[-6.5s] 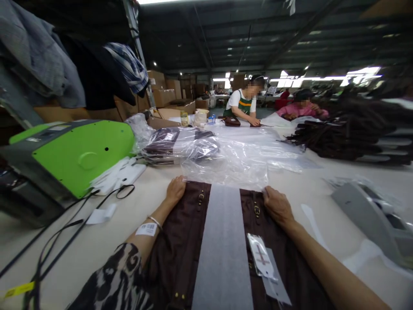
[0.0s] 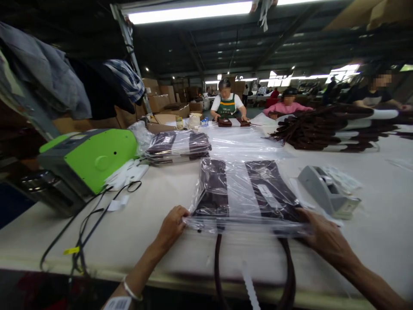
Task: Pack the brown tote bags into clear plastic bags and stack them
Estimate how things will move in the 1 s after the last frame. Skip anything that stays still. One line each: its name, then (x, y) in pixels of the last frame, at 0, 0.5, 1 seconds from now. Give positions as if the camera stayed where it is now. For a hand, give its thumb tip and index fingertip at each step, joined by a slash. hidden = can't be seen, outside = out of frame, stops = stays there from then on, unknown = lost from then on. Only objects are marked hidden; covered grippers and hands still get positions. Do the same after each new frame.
clear plastic bag: (242, 198) (243, 198) (230, 198)
left hand: (181, 222)/(187, 218) (193, 208)/(191, 213) (167, 224)/(165, 226)
right hand: (299, 230)/(292, 215) (210, 211)/(201, 205) (225, 209)/(219, 200)

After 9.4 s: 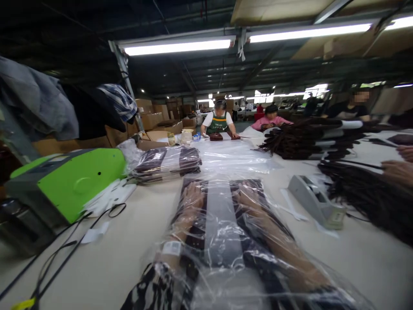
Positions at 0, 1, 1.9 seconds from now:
brown tote bag with white paper band: (221, 220) (222, 217) (218, 203)
clear plastic bag: (226, 245) (229, 263) (222, 240)
left hand: (202, 193)/(199, 184) (193, 229)/(190, 211) (184, 286)/(186, 260)

